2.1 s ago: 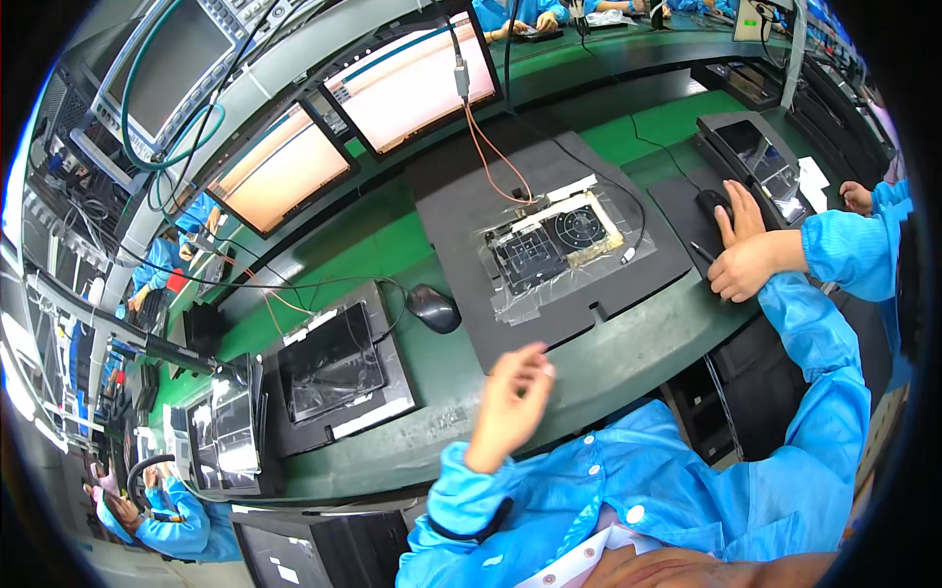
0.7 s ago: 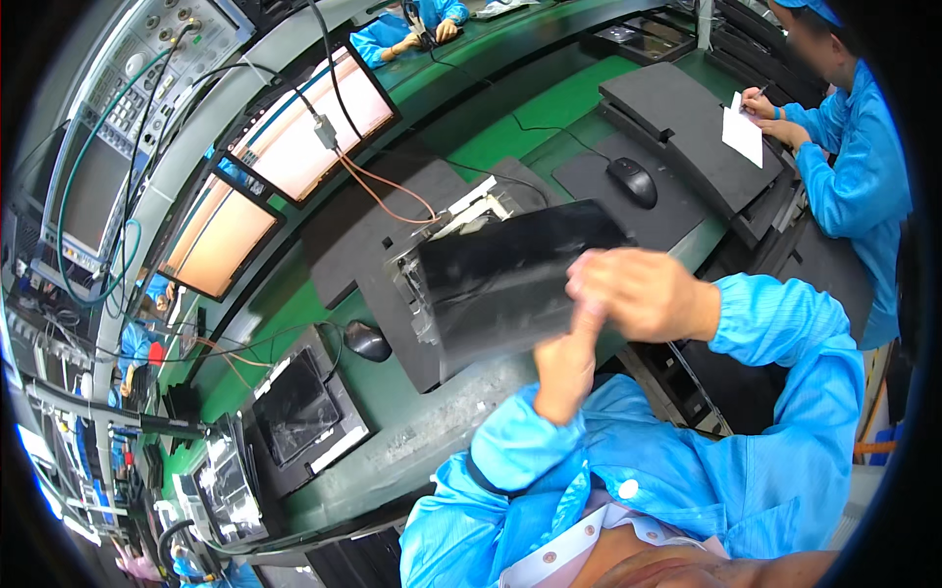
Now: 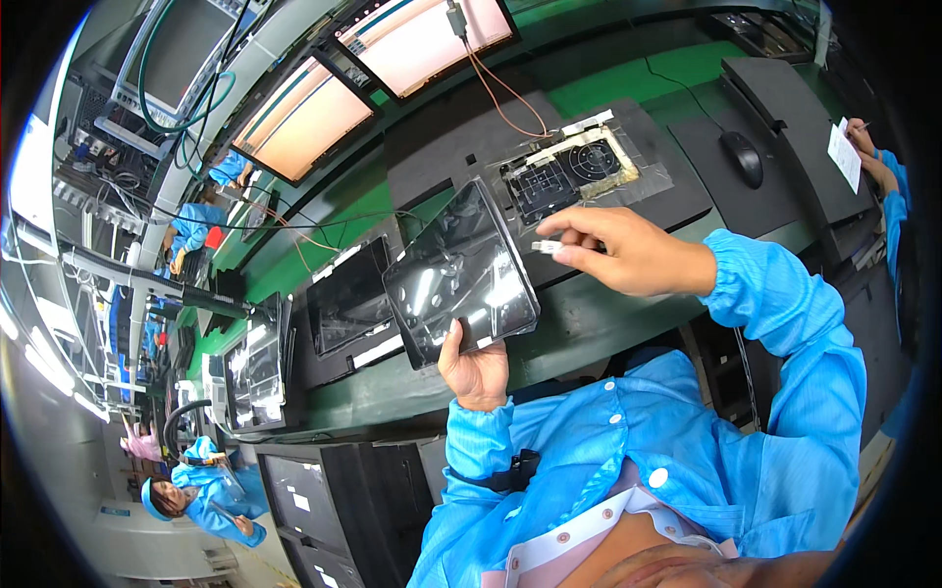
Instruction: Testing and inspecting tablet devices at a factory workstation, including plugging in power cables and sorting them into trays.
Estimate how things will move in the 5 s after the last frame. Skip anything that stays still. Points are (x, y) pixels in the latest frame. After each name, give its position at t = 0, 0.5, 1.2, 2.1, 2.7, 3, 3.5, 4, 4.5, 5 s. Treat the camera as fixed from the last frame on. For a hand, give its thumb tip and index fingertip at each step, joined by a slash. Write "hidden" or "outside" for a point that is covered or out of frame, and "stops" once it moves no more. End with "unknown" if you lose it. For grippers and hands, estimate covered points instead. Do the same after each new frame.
black tablet in protective film: (459, 276) (468, 278) (549, 203) (577, 181) (583, 174) stops
empty black foam tray: (442, 147) (442, 147) (442, 147) (442, 147) (442, 147) (442, 147) (376, 199) (354, 179) (333, 384) (448, 530)
cable with white plug: (546, 247) (547, 245) (633, 162) (653, 151) (659, 146) stops
left hand: (449, 324)/(451, 300) (460, 329)/(460, 301) (569, 214)/(581, 205) (574, 250)/(521, 201) (581, 247)/(524, 199) (579, 251)/(527, 200) (451, 266)/(406, 254) (436, 295)/(387, 289) (308, 466)/(317, 423) outside
right hand: (563, 256)/(549, 242) (556, 251)/(552, 242) (656, 225)/(635, 161) (675, 205)/(656, 149) (689, 198)/(668, 144) (682, 202)/(657, 152) (441, 164)/(472, 146) (456, 100)/(464, 107) (541, 198)/(528, 202) (510, 421)/(494, 392)

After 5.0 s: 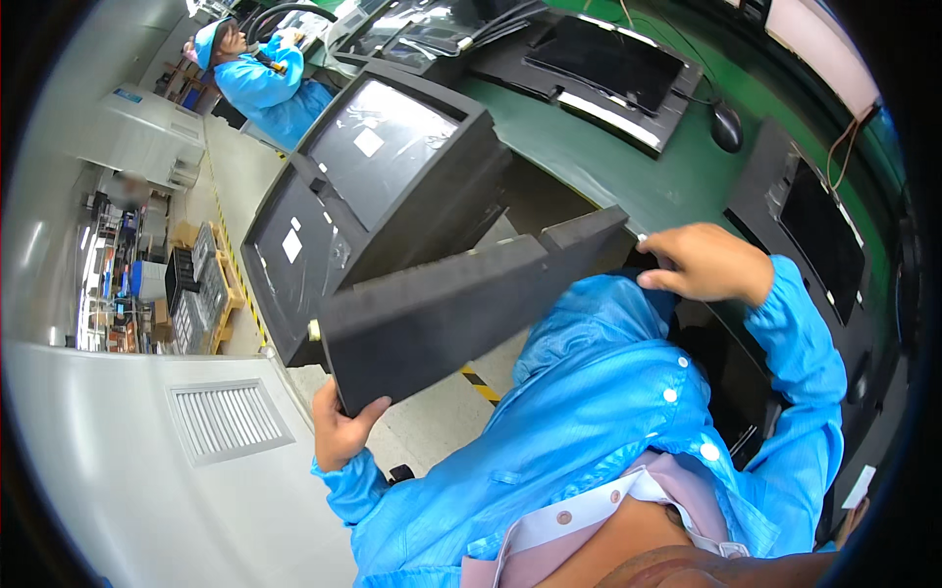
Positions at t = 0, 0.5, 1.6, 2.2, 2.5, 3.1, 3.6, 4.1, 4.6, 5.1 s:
empty black foam tray: (464, 306) (446, 331) hidden hidden hidden hidden hidden hidden hidden hidden
left hand: (384, 408)/(367, 378) (391, 385)/(402, 350) (538, 221)/(529, 210) (551, 227)/(546, 215) (559, 230)/(555, 219) (576, 226)/(574, 216) (580, 224)/(579, 216) (583, 244)/(583, 239) (623, 328)/(633, 313) (630, 134)/(606, 91)
right hand: (647, 285)/(649, 251) (675, 312)/(673, 280) (762, 294)/(757, 287) (898, 331)/(892, 331) (895, 308)/(883, 324) unknown

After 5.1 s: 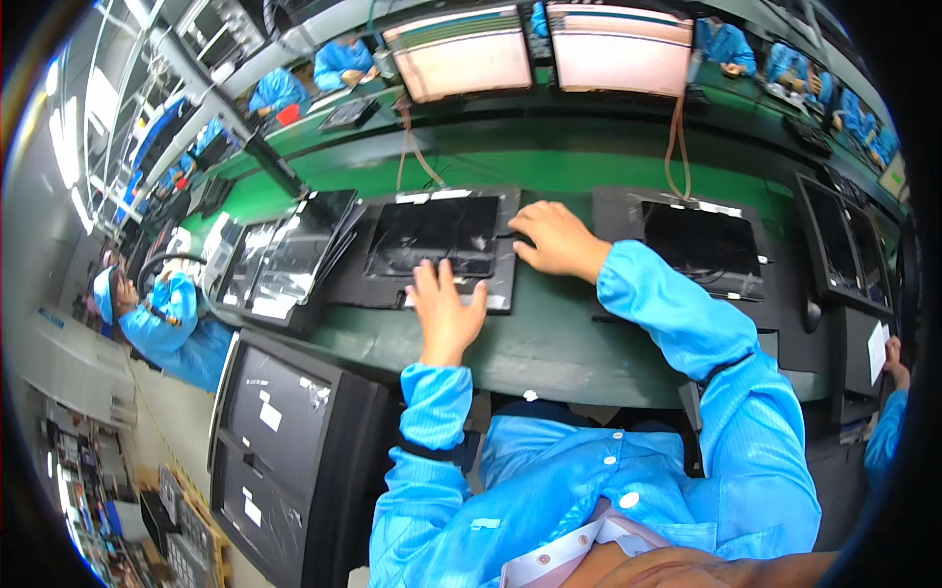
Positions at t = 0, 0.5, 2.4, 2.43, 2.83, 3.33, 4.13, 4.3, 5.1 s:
black tablet in protective film: (433, 237) (444, 238) (293, 253) stops
black wired mouse: hidden hidden (555, 220) (556, 220) (555, 220) (557, 220) (592, 237) (597, 252) (600, 250)
cable with black plug: (505, 235) (503, 221) (522, 163) stops
left hand: (482, 292)/(445, 263) (451, 260)/(460, 256) (515, 309)/(481, 271) (515, 309)/(481, 271) (512, 313)/(479, 273) stops
right hand: (521, 248)/(519, 230) (514, 234)/(521, 218) (550, 243)/(547, 215) (551, 242)/(548, 215) (550, 240)/(549, 212) (551, 242)/(550, 214) (589, 253)/(594, 209) (593, 269)/(598, 229) (597, 269)/(595, 239)

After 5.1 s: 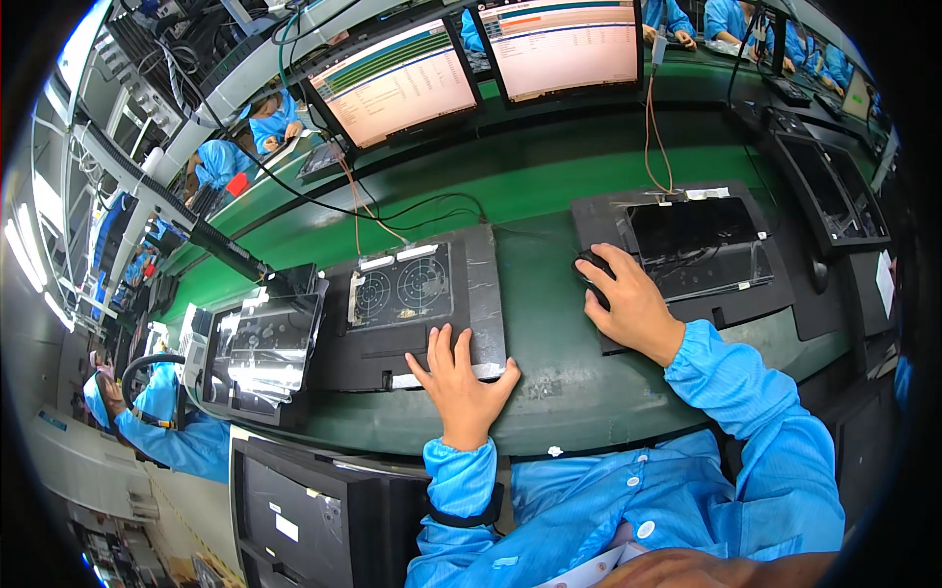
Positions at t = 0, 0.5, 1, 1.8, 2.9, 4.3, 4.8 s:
flat black foam tray: hidden hidden (769, 124) (740, 139) (737, 122) (822, 195) (822, 195)
left hand: (507, 363)/(467, 334) (504, 365)/(465, 334) (485, 368)/(451, 337) (478, 378)/(448, 346) (478, 382)/(447, 349) (546, 381)/(532, 358) (568, 386)/(554, 360)
right hand: (594, 296)/(586, 264) (591, 298)/(583, 267) (771, 157)/(777, 150) (743, 128)/(741, 142) (735, 125)/(730, 128) (832, 195)/(848, 211) (853, 188)/(848, 206)

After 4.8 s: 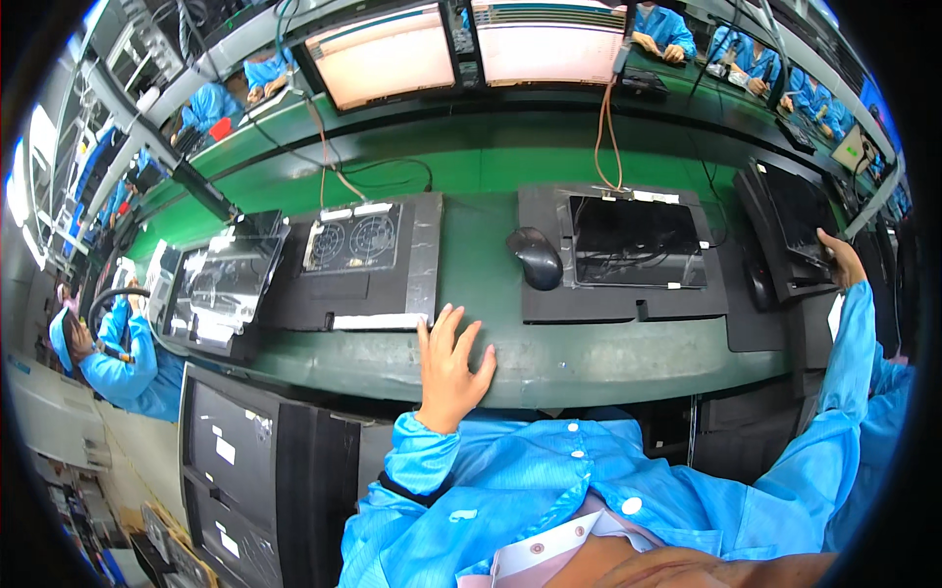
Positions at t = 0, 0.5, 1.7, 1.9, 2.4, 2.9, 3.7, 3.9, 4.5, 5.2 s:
black tablet in protective film: (636, 243) (636, 243) (636, 243) (636, 243) (636, 243) (636, 243) (636, 243) (636, 243) (636, 243) (275, 274)
black tablet in protective film: (798, 215) (681, 287) (340, 283) (343, 300) (351, 299) (343, 251) (386, 248) stops
cable with white plug: (705, 244) (705, 244) (705, 244) (705, 244) (705, 244) (705, 244) (705, 244) (696, 249) (707, 249) (702, 265)
cable with black plug: (428, 185) (428, 185) (430, 267) (429, 277) (434, 283) (434, 268) (433, 249) stops
left hand: (491, 349)/(480, 322) (611, 466)/(630, 354) (334, 336)/(345, 321) (339, 343)/(350, 327) (351, 336)/(362, 321) (353, 268)/(368, 261) (389, 301)/(348, 281) (556, 339)/(554, 307) (641, 276)/(649, 296) (293, 218)/(309, 202)
right hand: (820, 226)/(812, 241) (778, 280)/(754, 273) (454, 277)/(440, 262) (448, 287)/(433, 271) (453, 289)/(443, 278) (417, 290)/(425, 239) (471, 273)/(471, 252) (692, 240)/(689, 228) (707, 253)/(711, 248) (701, 275)/(701, 241)

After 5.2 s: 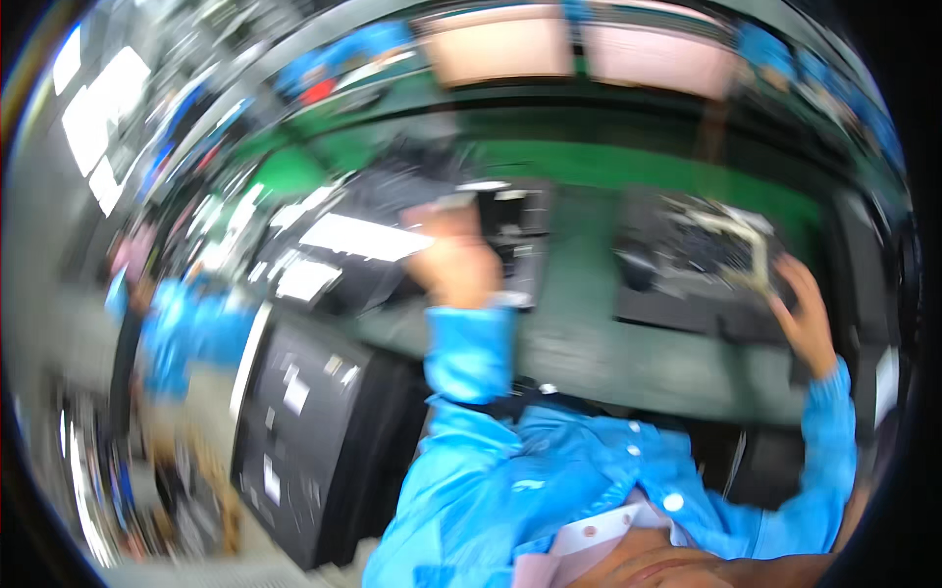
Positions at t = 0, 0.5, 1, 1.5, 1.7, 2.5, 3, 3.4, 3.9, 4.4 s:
black tablet in protective film: (380, 235) (307, 232) (329, 240) stops
black tablet in protective film: (893, 281) (893, 281) (893, 281) (893, 281) (893, 281) (890, 257) (845, 258) (617, 283) (620, 266) (636, 270)
cable with white plug: (779, 292) (774, 305) (774, 305) (774, 305) (774, 305) (774, 305) (774, 305) (768, 302) (713, 295) (706, 312)
left hand: (406, 184)/(421, 171) (326, 207)/(363, 200) (637, 361)/(644, 349) (637, 353)/(643, 340) (634, 350)/(638, 340) (628, 344)/(634, 336) (751, 338)/(777, 320) (589, 326)/(592, 296) (586, 304)/(596, 281) (608, 309)/(617, 288)
right hand: (777, 303)/(782, 269) (804, 318)/(822, 294) (814, 322)/(821, 302) (813, 320)/(820, 302) (810, 319)/(823, 298) (890, 300)/(894, 309) (883, 332)/(884, 326) (776, 309)/(776, 292) (726, 314)/(724, 298) (716, 323)/(715, 311)

